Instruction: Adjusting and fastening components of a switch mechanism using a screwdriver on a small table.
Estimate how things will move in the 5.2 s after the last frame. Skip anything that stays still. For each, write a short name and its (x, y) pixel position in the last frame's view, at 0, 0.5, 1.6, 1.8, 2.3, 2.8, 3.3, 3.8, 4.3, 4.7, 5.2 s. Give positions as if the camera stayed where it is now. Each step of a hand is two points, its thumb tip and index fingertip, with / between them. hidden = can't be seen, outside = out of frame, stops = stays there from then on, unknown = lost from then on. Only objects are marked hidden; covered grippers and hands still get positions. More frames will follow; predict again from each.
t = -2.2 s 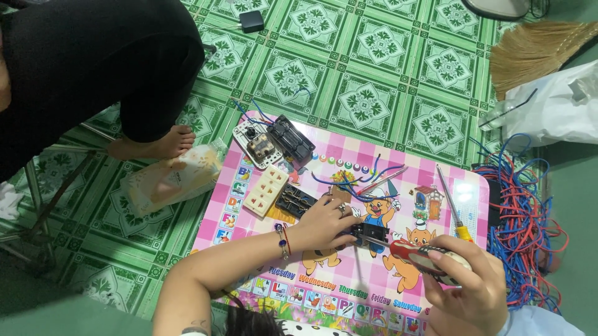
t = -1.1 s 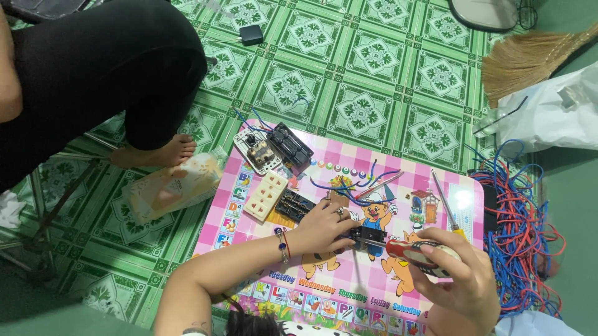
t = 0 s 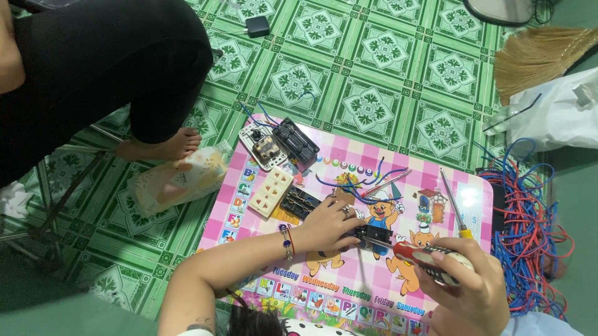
right hand: (418, 269)/(436, 251) (415, 263)/(445, 245) (415, 264)/(445, 247) (415, 264)/(441, 244) (419, 267)/(442, 241) (419, 259)/(445, 240) (418, 260)/(445, 240) (417, 263)/(447, 246) (417, 262)/(449, 245) (416, 262)/(447, 245) (415, 262)/(446, 241)

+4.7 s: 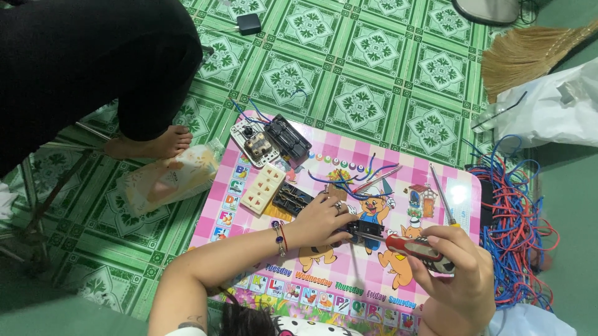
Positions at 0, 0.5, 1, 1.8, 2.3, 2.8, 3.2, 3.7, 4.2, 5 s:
screwdriver with stars-and-stripes handle: (407, 247) (408, 246) (407, 246) (408, 248) (407, 248) (404, 254) (404, 255) (405, 254) (409, 249) (461, 256)
right hand: (407, 256)/(437, 238) (406, 256)/(435, 235) (406, 256)/(437, 237) (409, 258)/(440, 238) (406, 261)/(433, 242) (409, 279)/(425, 256) (408, 274)/(425, 251) (408, 275)/(430, 252) (410, 267)/(440, 243) (488, 299)/(547, 293)

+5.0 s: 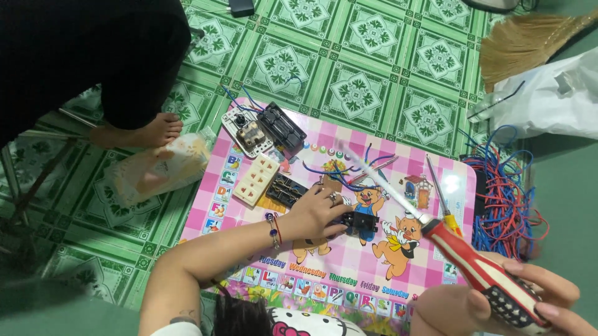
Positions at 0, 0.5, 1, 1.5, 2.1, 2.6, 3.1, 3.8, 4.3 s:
screwdriver with stars-and-stripes handle: (456, 252) (453, 263) (452, 271) (457, 275) (462, 285) (453, 281) (448, 281) (446, 278) (442, 276)
cream three-outlet socket cover: (256, 179) (256, 179) (257, 185) (285, 190) (289, 199) (295, 208) (288, 204) (300, 219) (299, 225)
black socket base with brass contacts: (288, 191) (288, 191) (288, 191) (288, 191) (305, 206) (305, 209) (299, 207) hidden hidden
small black switch block with blue wires: (360, 223) (355, 228) (355, 228) (355, 228) (355, 228) (355, 228) (355, 228) (370, 230) (370, 231)
left hand: (345, 227)/(351, 208) (333, 202)/(335, 183) (257, 216)/(252, 171) (268, 212)/(281, 178) (266, 218)/(285, 183) (271, 228)/(293, 198) (265, 221)/(285, 192) (284, 237)/(300, 210) (282, 246)/(300, 217)
right hand: (480, 295)/(539, 290) (473, 259)/(519, 268) (466, 270)/(518, 276) (473, 275)/(526, 283) (475, 299)/(535, 297) (465, 295)/(519, 295) (459, 292)/(512, 290) (454, 289)/(505, 285) (447, 288)/(497, 280)

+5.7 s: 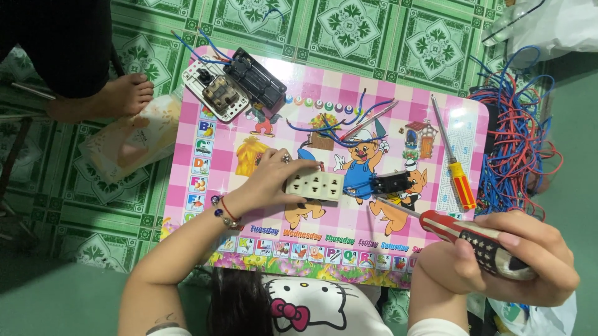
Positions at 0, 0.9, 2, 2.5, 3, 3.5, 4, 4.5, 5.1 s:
screwdriver with stars-and-stripes handle: (448, 229) (438, 217) (434, 217) (427, 212) (404, 208) (393, 206) (391, 211) (367, 180) (366, 182)
cream three-outlet socket cover: (314, 185) (325, 182) stops
small black switch block with blue wires: (392, 184) (405, 180) (405, 180) (405, 180) (405, 180) (405, 180) (405, 180) hidden hidden
left hand: (302, 204)/(318, 165) (311, 143)/(311, 135) (315, 180)/(319, 179) (315, 181)/(315, 179) (315, 190)/(316, 178) (315, 191)/(317, 178) (315, 190)/(317, 177) (328, 182)/(333, 170) (329, 185)/(332, 180)
right hand: (456, 245)/(518, 241) (461, 225)/(522, 235) (452, 233)/(514, 228) (448, 232)/(519, 226) (420, 225)/(476, 224) (404, 224)/(456, 219) (393, 234)/(443, 234) (345, 203)/(380, 145) (373, 219)/(380, 188)

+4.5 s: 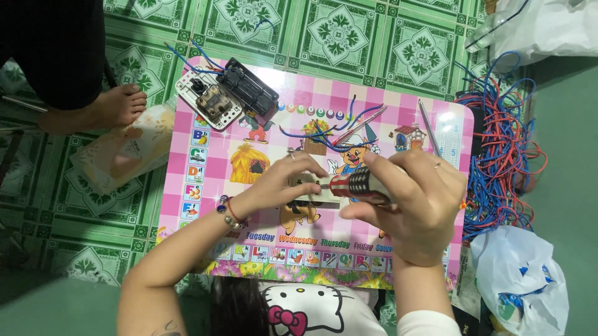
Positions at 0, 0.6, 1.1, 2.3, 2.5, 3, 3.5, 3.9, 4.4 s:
left hand: (319, 190)/(323, 178) (320, 193)/(322, 189) (319, 190)/(325, 193) (318, 191)/(318, 188) stops
right hand: (333, 209)/(363, 153) (360, 223)/(365, 192) (366, 216)/(381, 193) (351, 220)/(378, 199) (343, 221)/(389, 186) (357, 216)/(381, 188) (352, 216)/(392, 201) (358, 213)/(382, 189) (356, 214)/(383, 177)

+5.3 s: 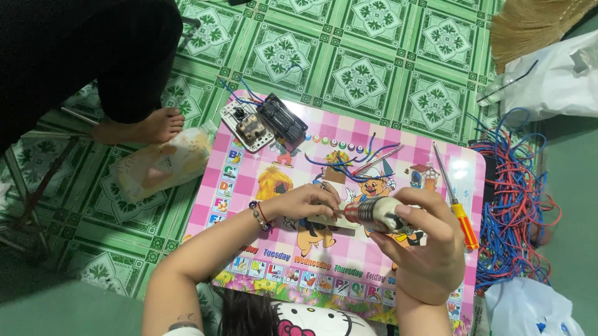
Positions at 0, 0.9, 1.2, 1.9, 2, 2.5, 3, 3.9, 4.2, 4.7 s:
screwdriver with stars-and-stripes handle: (364, 213) (368, 224) (372, 225) (373, 216) (374, 214) (373, 220) (373, 224) (378, 207) (475, 238) (462, 216)
left hand: (331, 215)/(337, 217) (330, 220)/(336, 212) (332, 213)/(334, 212) (333, 217)/(337, 213) (333, 224)/(339, 213) (332, 234)/(341, 214) (332, 232)/(341, 215) (329, 230)/(341, 214) (327, 183)/(335, 176) (316, 172)/(316, 169)
right hand: (366, 230)/(404, 209) (362, 253)/(405, 219) (373, 253)/(390, 212) (366, 237)/(392, 211) (366, 235)/(395, 200) (373, 244)/(402, 231) (383, 257)/(400, 235) (378, 230)/(404, 208) (554, 283)/(597, 233) (504, 250)/(546, 224)

